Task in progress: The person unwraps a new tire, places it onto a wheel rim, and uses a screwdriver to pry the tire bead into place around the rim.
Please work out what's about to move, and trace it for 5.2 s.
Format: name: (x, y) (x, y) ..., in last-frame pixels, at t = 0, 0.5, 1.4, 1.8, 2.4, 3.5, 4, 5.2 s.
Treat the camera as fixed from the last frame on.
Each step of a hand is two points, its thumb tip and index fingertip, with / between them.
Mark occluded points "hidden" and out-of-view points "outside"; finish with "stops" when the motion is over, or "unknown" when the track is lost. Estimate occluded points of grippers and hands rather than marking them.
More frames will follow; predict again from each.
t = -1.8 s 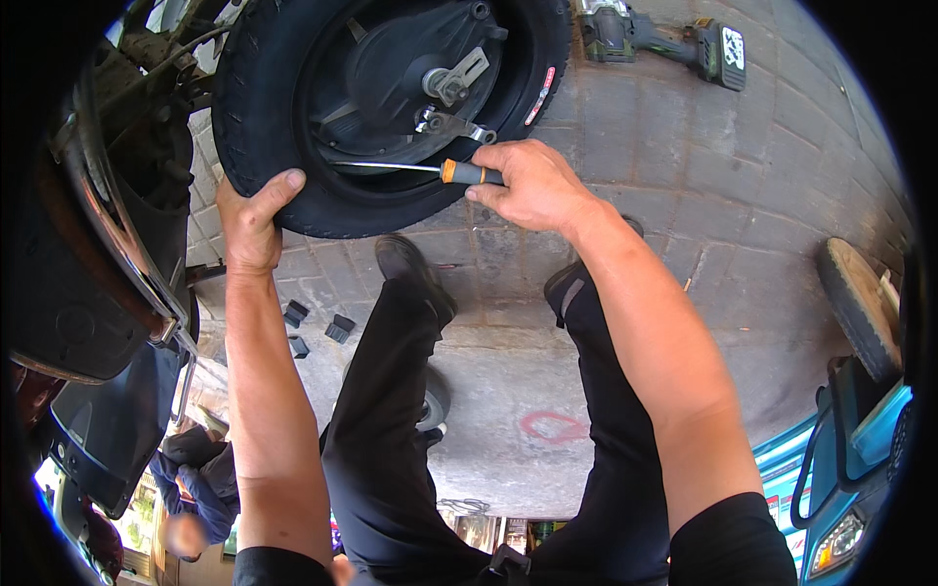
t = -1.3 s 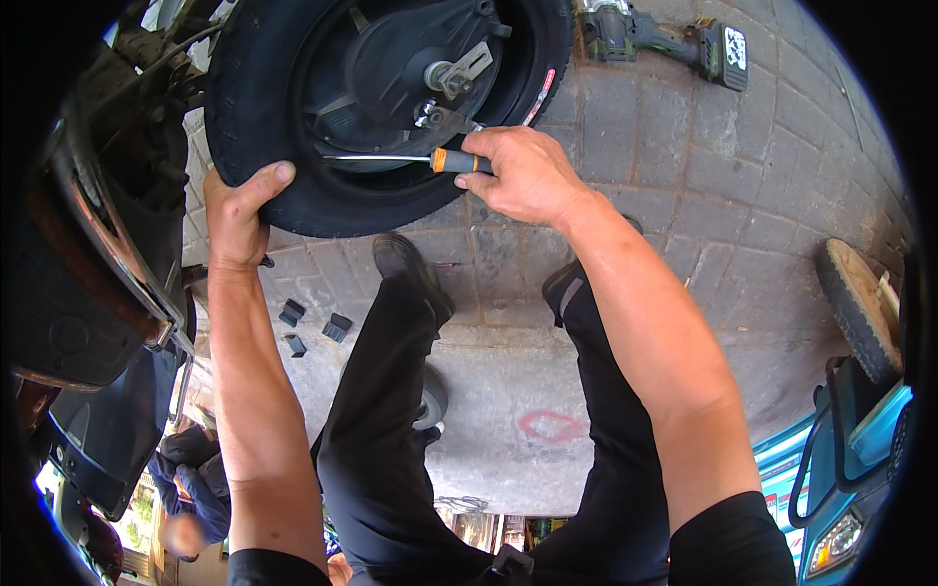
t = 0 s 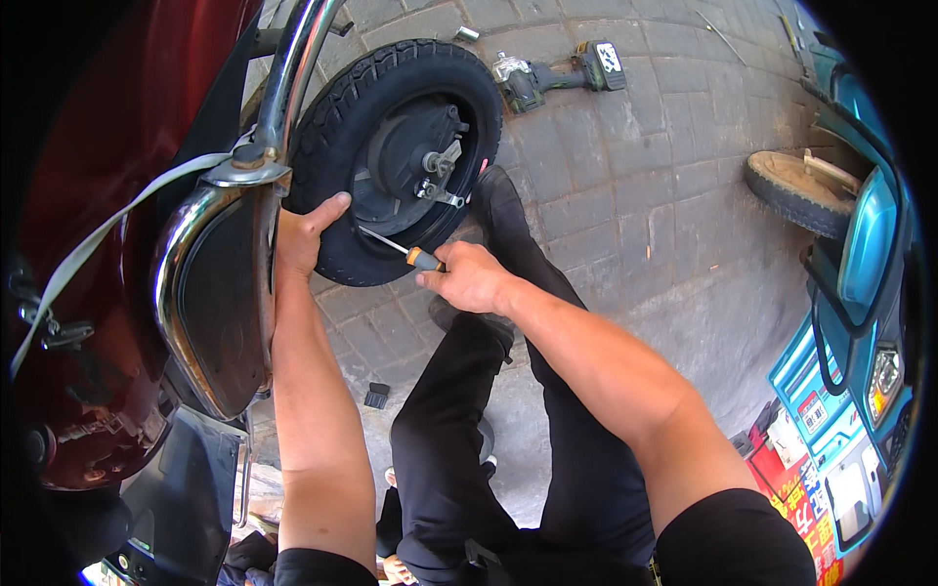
screwdriver with orange and gray handle: (410, 253) (388, 278) (503, 309) (505, 380) (598, 406) (504, 530) (506, 541) (578, 569)
scooter wheel with black tire: (394, 163) (396, 156) (400, 170) (407, 185) stops
left hand: (333, 198)/(301, 172) (328, 188)/(285, 175) (350, 222)/(289, 212) (413, 422)/(390, 411) (583, 513)/(580, 503) (685, 472)/(692, 454) (674, 509)/(676, 498) (695, 531)/(695, 530)
right hand: (420, 280)/(438, 279) (383, 306)/(401, 326) (523, 348)/(543, 341) (535, 413)/(559, 393) (642, 425)/(651, 382) (516, 529)/(502, 526) (511, 541)/(507, 539) (585, 570)/(579, 566)

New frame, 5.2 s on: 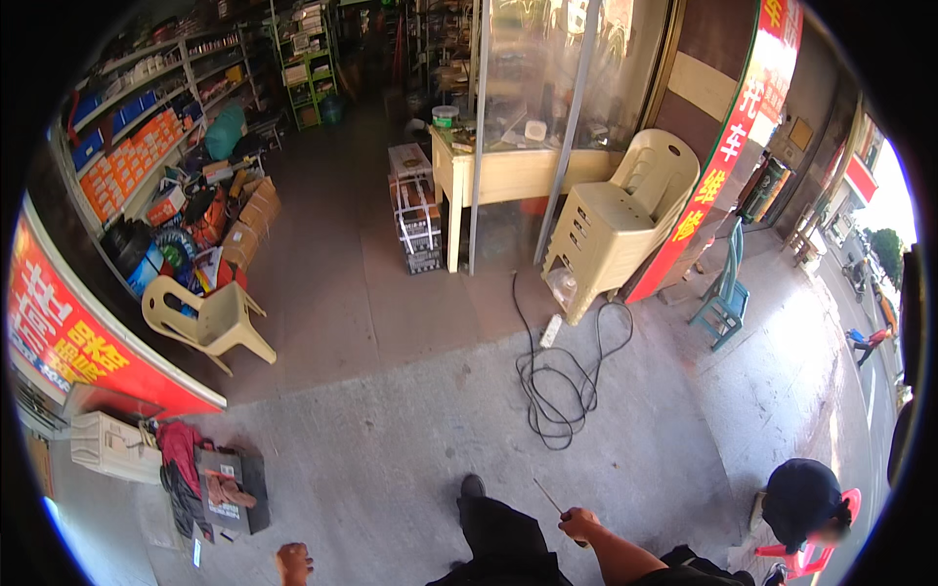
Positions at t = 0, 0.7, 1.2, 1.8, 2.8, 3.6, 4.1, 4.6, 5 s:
screwdriver with orange and gray handle: (563, 514) (479, 360) (435, 283) (410, 202) (389, 160) (365, 171) (358, 185) hidden hidden
left hand: (303, 550)/(307, 553) (300, 463)/(303, 464) (236, 310)/(237, 315) (265, 223)/(265, 227) (297, 145)/(296, 151) (319, 138)/(318, 139) (311, 151)/(310, 153) (348, 133)/(345, 134) (360, 133)/(358, 137)
right hand: (557, 524)/(561, 519) (472, 369)/(479, 369) (426, 289)/(434, 293) (398, 205)/(405, 211) (380, 158)/(383, 164) (358, 166)/(361, 174) (350, 181)/(350, 187) (386, 147)/(387, 149) (402, 126)/(402, 129)

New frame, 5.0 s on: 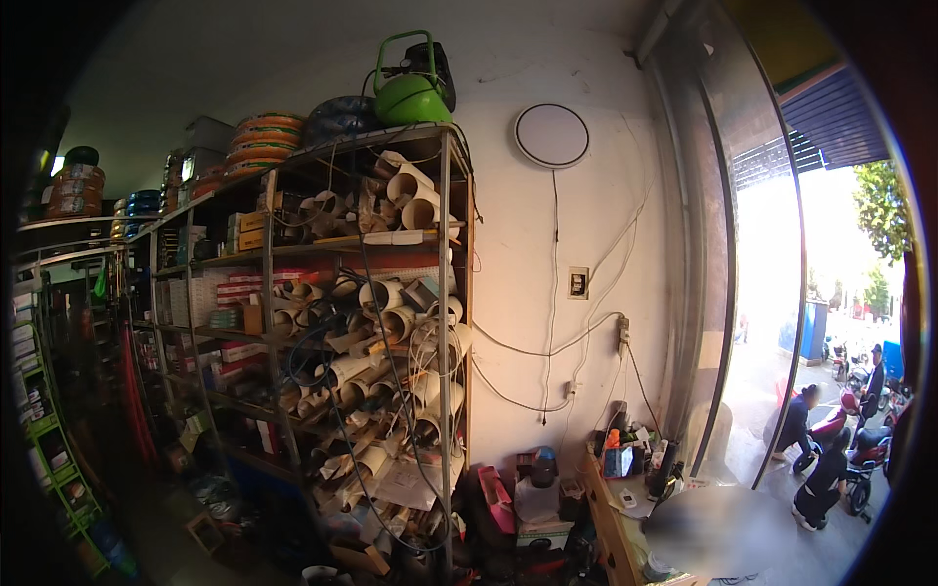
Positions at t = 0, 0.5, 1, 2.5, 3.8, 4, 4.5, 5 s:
left hand: outside outside outside outside (780, 549)/(774, 554) (826, 514)/(821, 521) unknown

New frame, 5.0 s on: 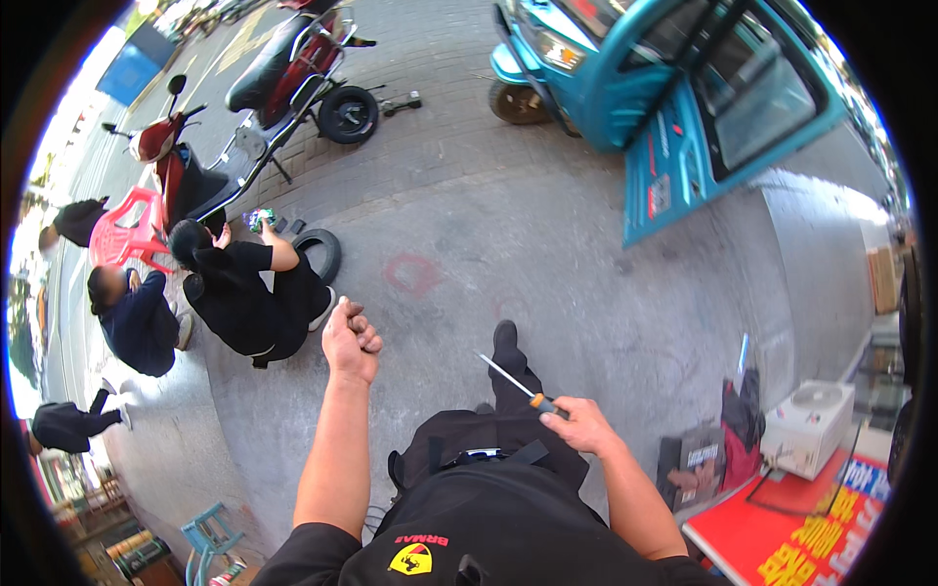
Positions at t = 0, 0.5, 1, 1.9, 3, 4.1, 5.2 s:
screwdriver with orange and gray handle: (532, 396) (483, 176) (416, 119) (373, 127) (343, 129) (334, 123) (328, 114)
left hand: (346, 297)/(360, 308) (294, 211)/(304, 216) (289, 126)/(292, 138) (330, 115)/(326, 115) (318, 121)/(318, 121) (334, 104)/(325, 107) (323, 102)/(321, 111)
right hand: (543, 417)/(553, 413) (492, 183)/(502, 186) (418, 119)/(431, 125) (374, 125)/(380, 128) (348, 130)/(351, 134) (333, 123)/(336, 129) (328, 115)/(324, 117)

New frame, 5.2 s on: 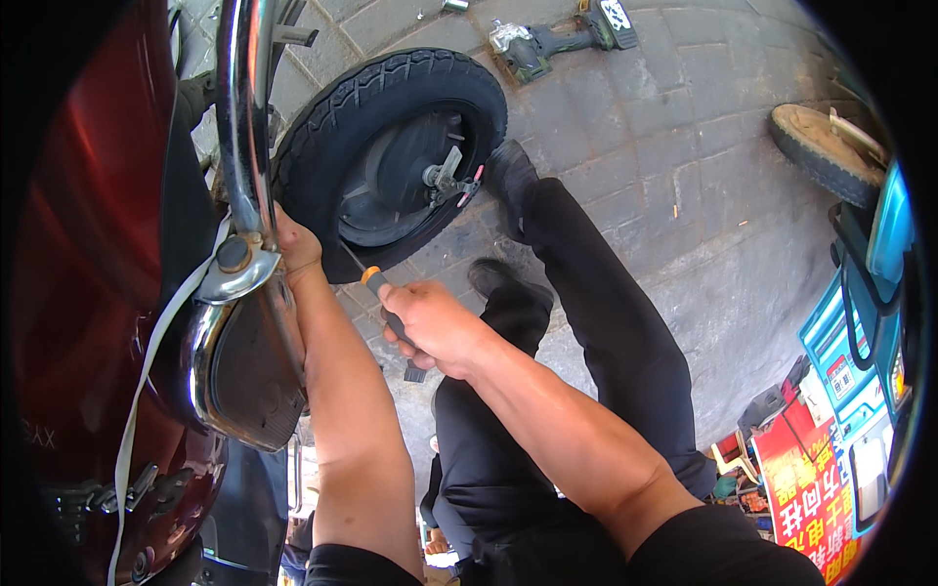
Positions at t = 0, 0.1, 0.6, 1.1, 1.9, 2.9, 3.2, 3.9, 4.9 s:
screwdriver with orange and gray handle: (371, 277) (371, 277) (446, 264) (474, 120) (424, 100) (410, 218) (403, 214) (394, 226) (391, 232)
left hand: (267, 200)/(271, 196) (270, 197)/(273, 191) (268, 189)/(275, 194) (264, 211)/(281, 210) (277, 263)/(292, 234) (312, 213)/(290, 194) (313, 215)/(292, 196) (323, 204)/(300, 186) (315, 251)/(297, 223)
right hand: (382, 291)/(391, 325) (378, 285)/(386, 320) (473, 295)/(488, 296) (488, 146)/(506, 142) (454, 122)/(472, 109) (436, 240)/(446, 229) (428, 232)/(440, 220) (413, 247)/(432, 240) (409, 242)/(439, 240)

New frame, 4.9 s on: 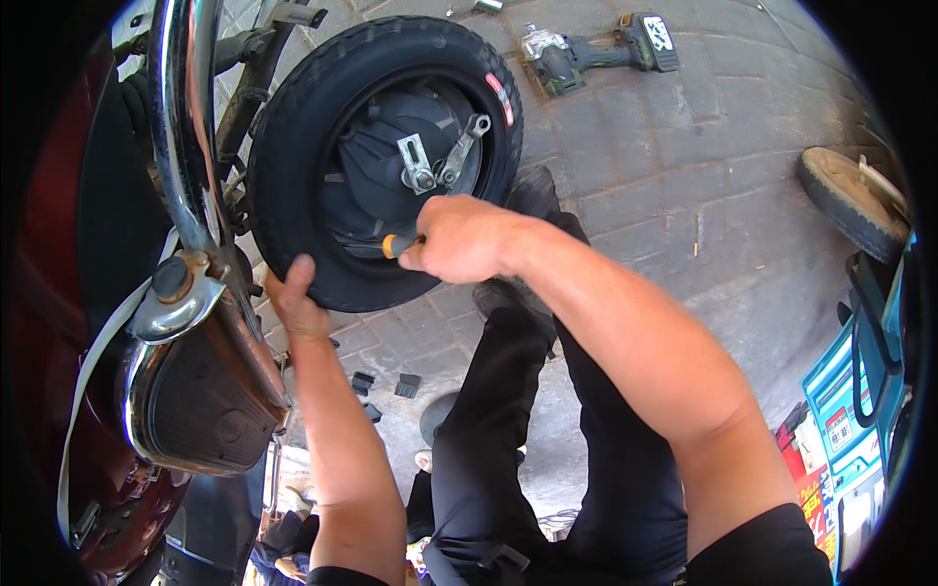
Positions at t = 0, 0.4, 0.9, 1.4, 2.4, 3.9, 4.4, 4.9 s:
screwdriver with orange and gray handle: (388, 246) (399, 248) (404, 239) (426, 234) (395, 271) (352, 297) (354, 313) (390, 294)
scooter wheel with black tire: (384, 161) (383, 172) (380, 175) (379, 177) (391, 150) (387, 142) stops
left hand: (304, 258)/(291, 223) (340, 276)/(288, 244) (323, 278)/(296, 235) (326, 281)/(298, 236) (309, 229)/(302, 179) (293, 190)/(272, 181) (293, 187)/(273, 178) (289, 181)/(270, 164)
right hand: (407, 260)/(442, 261) (422, 259)/(445, 249) (428, 248)/(448, 240) (455, 238)/(467, 231) (397, 299)/(413, 315) (336, 333)/(341, 354) (347, 360)/(363, 360) (398, 327)/(410, 326)

